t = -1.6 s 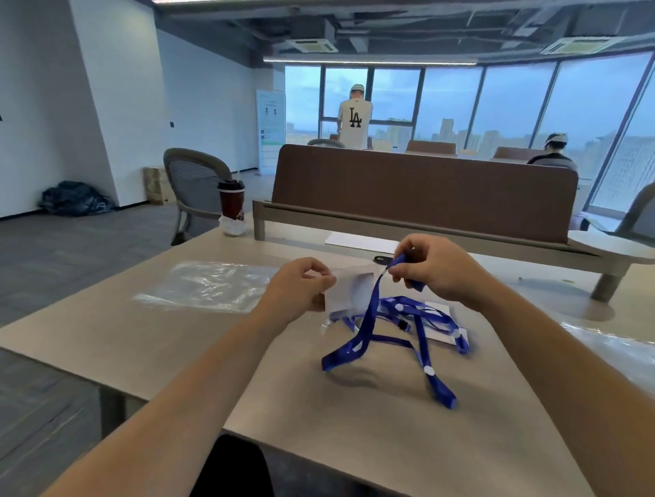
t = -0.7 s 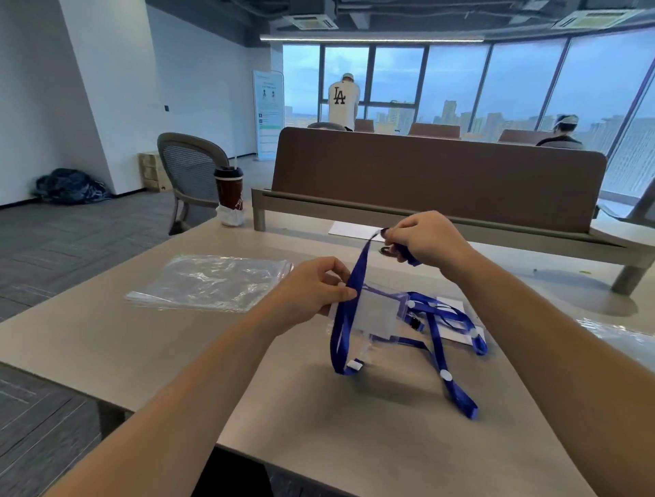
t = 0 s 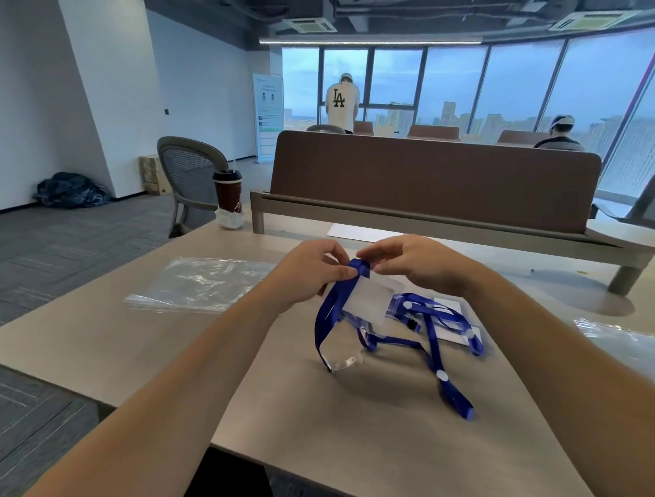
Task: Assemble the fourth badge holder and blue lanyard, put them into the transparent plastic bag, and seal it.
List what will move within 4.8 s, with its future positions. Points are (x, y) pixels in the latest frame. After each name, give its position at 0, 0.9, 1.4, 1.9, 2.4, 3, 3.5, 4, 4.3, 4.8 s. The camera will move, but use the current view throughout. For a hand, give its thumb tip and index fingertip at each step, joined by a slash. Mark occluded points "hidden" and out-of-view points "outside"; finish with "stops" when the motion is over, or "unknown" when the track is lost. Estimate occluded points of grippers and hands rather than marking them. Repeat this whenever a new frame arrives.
clear badge holder with white card: (365, 299) (378, 324) (381, 329) (373, 289) (332, 241) (369, 311) (357, 253) (341, 253) (343, 263) (361, 295)
blue lanyard: (336, 298) (372, 271) (371, 268) (358, 248) (335, 278) (348, 293) (337, 266) (325, 268) (331, 272) (338, 290)
left hand: (353, 264)/(348, 261) (371, 300)/(361, 288) (366, 308)/(361, 292) (348, 279)/(343, 269) (313, 234)/(309, 229) (343, 284)/(349, 273) (324, 247)/(323, 243) (313, 246)/(310, 240) (323, 252)/(322, 246) (341, 271)/(338, 260)
right hand: (376, 269)/(356, 258) (392, 228)/(386, 235) (397, 224)/(390, 231) (405, 251)/(398, 257) (350, 298)/(346, 309) (361, 258)/(363, 259) (358, 285)/(351, 281) (347, 283)/(358, 282) (356, 277)/(350, 270) (345, 272)/(345, 272)

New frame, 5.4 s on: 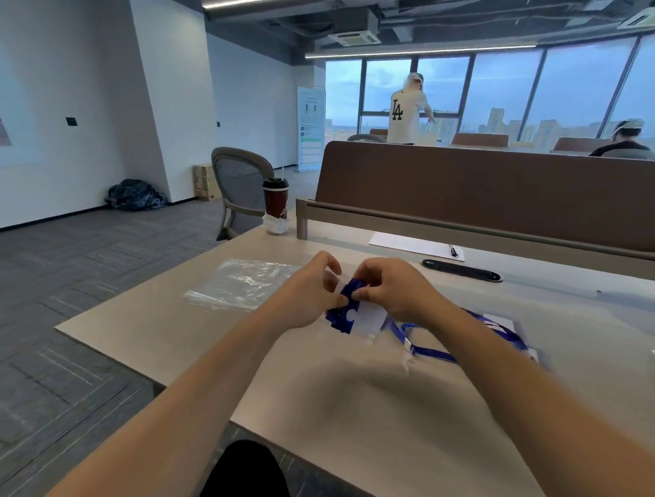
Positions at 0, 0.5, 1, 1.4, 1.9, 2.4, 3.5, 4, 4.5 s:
clear badge holder with white card: (366, 316) (340, 308) (344, 282) (358, 281) (359, 301) (359, 302) (366, 322) (367, 322) (357, 328)
blue lanyard: (345, 308) (323, 301) (328, 276) (342, 279) (345, 291) (345, 293) (349, 314) (350, 312) (355, 305)
transparent zip bag: (244, 283) (244, 283) (244, 283) (244, 283) (244, 283) (264, 280) (256, 300) (269, 318) (274, 324)
left hand: (347, 297)/(341, 271) (326, 289)/(317, 270) (326, 270)/(322, 266) (320, 261)/(314, 259) (320, 292)/(311, 289) (296, 290)/(301, 298) (317, 295)/(314, 304) (332, 308)/(331, 315) (343, 309)/(345, 315)
right hand: (352, 292)/(350, 284) (329, 282)/(326, 278) (332, 256)/(331, 252) (345, 253)/(346, 251) (350, 270)/(351, 268) (349, 272)/(351, 269) (360, 292)/(364, 301) (367, 294)/(372, 302) (363, 296)/(370, 292)

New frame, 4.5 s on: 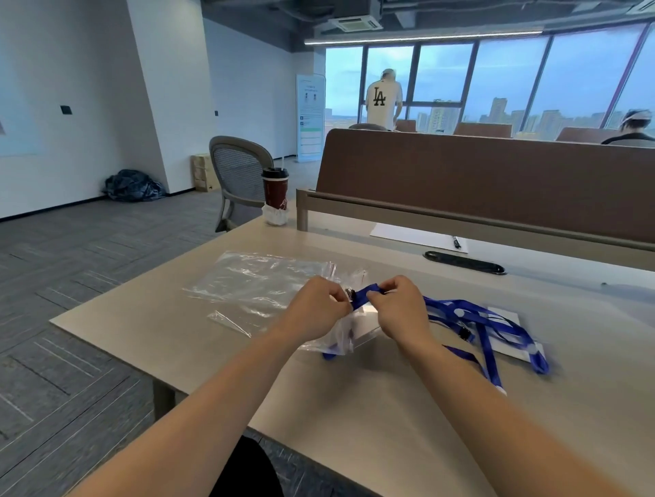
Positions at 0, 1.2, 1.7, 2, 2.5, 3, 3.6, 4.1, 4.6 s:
clear badge holder with white card: (363, 322) (347, 332) (344, 329) (342, 315) (329, 299) (337, 279) (333, 272) (340, 272) (342, 278)
blue lanyard: (361, 298) (355, 295) (354, 310) (346, 303) (346, 287) (352, 273) (341, 265) (341, 257) (334, 266)
transparent zip bag: (278, 318) (288, 312) (288, 313) (276, 307) (302, 307) (297, 287) (298, 272) (310, 262) (307, 265)
left hand: (349, 302)/(352, 308) (364, 308)/(347, 307) (346, 305)/(340, 302) (333, 297)/(329, 295) (323, 274)/(323, 271) (330, 247)/(326, 253) (328, 226)/(326, 229) (322, 216)/(323, 211) (326, 227)/(334, 222)
right hand: (370, 289)/(377, 285) (358, 287)/(351, 291) (356, 297)/(348, 304) (359, 288)/(346, 282) (358, 268)/(345, 267) (357, 256)/(356, 261) (368, 236)/(355, 232) (368, 223)/(363, 223) (351, 223)/(353, 222)

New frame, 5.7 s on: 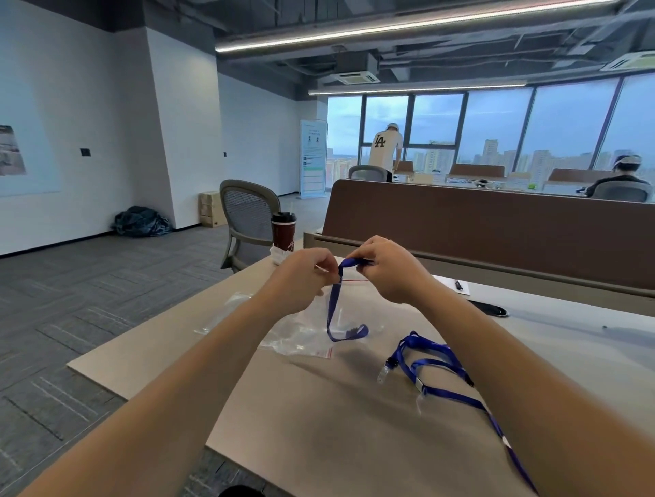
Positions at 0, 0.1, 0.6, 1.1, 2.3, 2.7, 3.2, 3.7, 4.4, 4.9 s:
clear badge holder with white card: (351, 319) (351, 316) (348, 318) (347, 319) (347, 326) (346, 326) (341, 333) (343, 333) (363, 381) (347, 392)
blue lanyard: (336, 296) (336, 293) (330, 294) (328, 295) (328, 303) (326, 305) (330, 318) (336, 327) (336, 373) (344, 394)
transparent zip bag: (332, 317) (331, 314) (330, 312) (332, 312) (334, 316) (332, 313) (330, 315) (335, 305) (345, 326) (349, 345)
left hand: (335, 273)/(337, 272) (334, 270)/(336, 269) (329, 265)/(332, 263) (330, 262)/(331, 261) (334, 266)/(335, 264) (331, 264)/(332, 264) (324, 260)/(326, 260) (312, 254)/(308, 254) (315, 254)/(315, 257) (302, 280)/(308, 285)
right hand: (359, 261)/(345, 260) (358, 261)/(346, 257) (349, 259)/(342, 255) (351, 256)/(342, 249) (346, 261)/(345, 258) (351, 263)/(350, 267) (366, 274)/(362, 275) (381, 257)/(377, 255) (389, 258)/(391, 258) (392, 284)/(388, 280)

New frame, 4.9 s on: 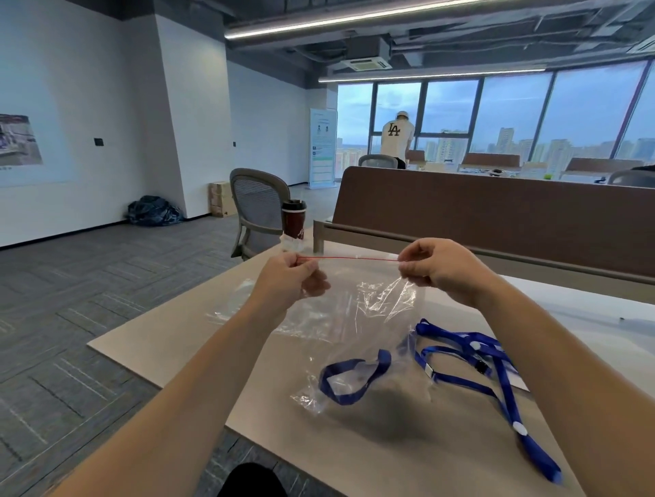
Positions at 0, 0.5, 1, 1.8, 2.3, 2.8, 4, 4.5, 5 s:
clear badge holder with white card: (356, 375) (349, 382) (347, 389) (348, 387) (355, 387) (362, 380) (368, 374) (368, 367) (440, 362)
blue lanyard: (353, 377) (350, 382) (347, 387) (337, 387) (341, 384) (344, 378) (348, 372) (352, 366) (400, 349)
transparent zip bag: (358, 330) (357, 335) (357, 340) (349, 341) (357, 344) (360, 337) (362, 333) (353, 328) (404, 299)
left hand: (312, 265)/(318, 270) (328, 266)/(329, 270) (307, 275)/(312, 278) (304, 271)/(308, 276) (339, 278)/(340, 282) (336, 278)/(329, 269) (355, 276)/(355, 280) (308, 282)/(304, 289) (337, 219)/(342, 223)
right hand: (403, 269)/(399, 266) (350, 273)/(351, 267) (336, 278)/(334, 279) (336, 282)/(338, 287) (348, 285)/(350, 291) (383, 289)/(384, 293) (408, 276)/(408, 284) (415, 270)/(415, 275) (483, 223)/(479, 230)

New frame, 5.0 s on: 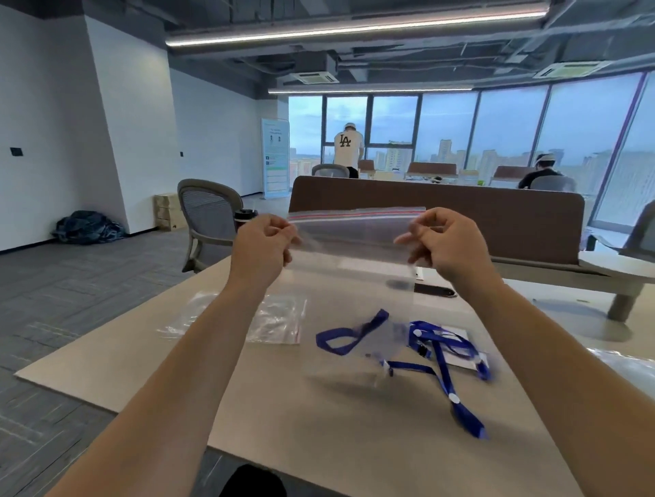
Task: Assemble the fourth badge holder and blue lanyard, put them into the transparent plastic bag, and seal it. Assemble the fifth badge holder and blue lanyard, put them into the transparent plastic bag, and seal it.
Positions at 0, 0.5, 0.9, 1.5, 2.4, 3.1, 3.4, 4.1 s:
clear badge holder with white card: (381, 340) (613, 352) outside outside outside hidden hidden hidden
blue lanyard: (350, 335) (574, 348) outside outside outside stops
transparent zip bag: (353, 292) (577, 288) outside outside outside stops
blue lanyard: (441, 364) (441, 364) (441, 364) (441, 364) (441, 364) (441, 364) (441, 364) (454, 350)
left hand: (291, 224)/(296, 228) (500, 193)/(500, 200) outside (635, 308)/(642, 311) (650, 320)/(642, 316) (420, 302)/(423, 304) (422, 311)/(427, 311) (450, 332)/(448, 323)
right hand: (415, 223)/(412, 229) outside outside outside outside (446, 299)/(443, 298) (454, 310)/(448, 313) (459, 340)/(474, 336)

